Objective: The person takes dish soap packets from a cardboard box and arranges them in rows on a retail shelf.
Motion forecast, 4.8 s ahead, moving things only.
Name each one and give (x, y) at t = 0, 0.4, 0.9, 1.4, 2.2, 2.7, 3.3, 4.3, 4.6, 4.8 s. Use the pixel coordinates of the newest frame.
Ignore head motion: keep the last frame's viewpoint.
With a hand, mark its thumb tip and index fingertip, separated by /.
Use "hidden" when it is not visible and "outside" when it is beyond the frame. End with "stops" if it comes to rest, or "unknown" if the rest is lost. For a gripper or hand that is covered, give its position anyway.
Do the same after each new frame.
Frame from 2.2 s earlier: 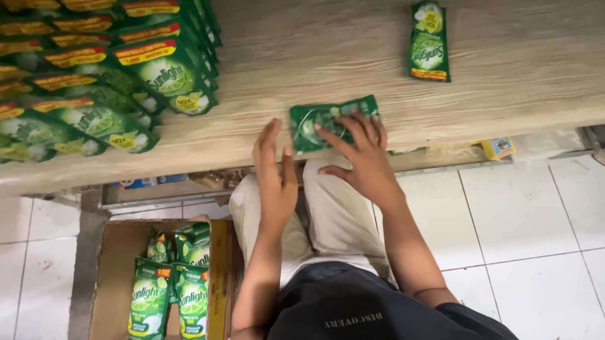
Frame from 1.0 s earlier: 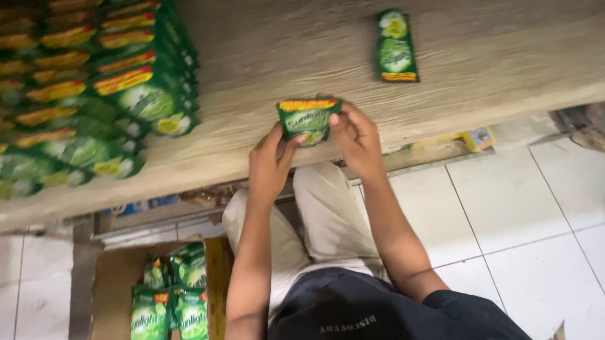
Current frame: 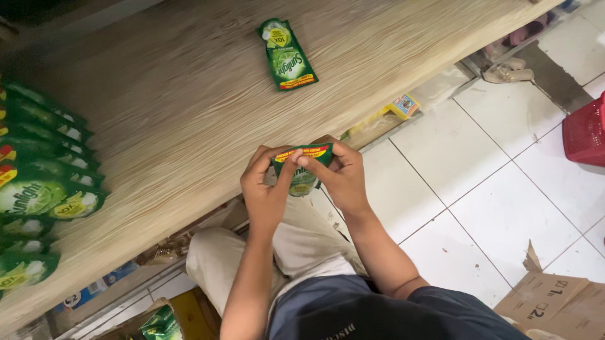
green Sunlight dish soap packet: (302, 168) (307, 170) (299, 176) (195, 208) (58, 207) (48, 214) (41, 210) stops
green Sunlight dish soap packet: (286, 56) (286, 56) (286, 56) (286, 56) (286, 56) (286, 56) (284, 45) (278, 111) (288, 114) (286, 113)
left hand: (297, 155)/(293, 151) (291, 155)/(291, 152) (282, 167)/(278, 160) (179, 197)/(172, 188) (130, 229)/(73, 228) (153, 220)/(90, 228) (242, 181)/(212, 152) (281, 153)/(258, 125) (290, 159)/(283, 136) (289, 158)/(276, 133)
right hand: (302, 158)/(306, 156) (315, 156)/(314, 154) (315, 163)/(316, 155) (237, 185)/(236, 184) (114, 205)/(112, 187) (114, 213)/(104, 183) (279, 92)/(279, 72) (302, 154)/(314, 118) (307, 158)/(308, 130) (304, 157)/(308, 126)

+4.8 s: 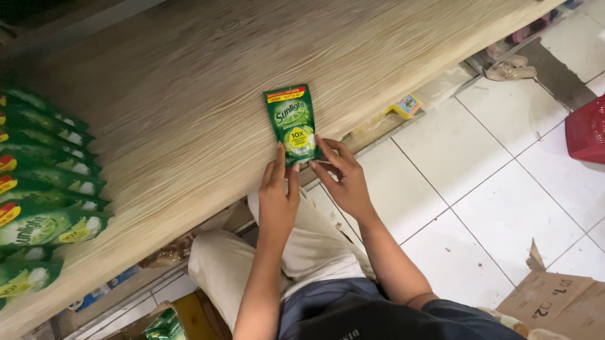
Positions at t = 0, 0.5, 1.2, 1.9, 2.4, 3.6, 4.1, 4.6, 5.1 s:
green Sunlight dish soap packet: (293, 123) (288, 123) (299, 128) (304, 146) (312, 153) (119, 214) (84, 235) (74, 267) hidden
left hand: (297, 169)/(283, 144) (292, 170)/(280, 146) (307, 180)/(271, 141) (297, 165)/(285, 141) (293, 161)/(293, 145) (130, 277)/(94, 269) (145, 277)/(108, 272) outside outside
right hand: (312, 168)/(316, 136) (314, 161)/(317, 138) (329, 162)/(327, 150) (336, 175)/(341, 159) (342, 172)/(342, 170) (158, 213)/(159, 211) (129, 237)/(135, 233) (141, 323)/(124, 313) outside/(203, 335)

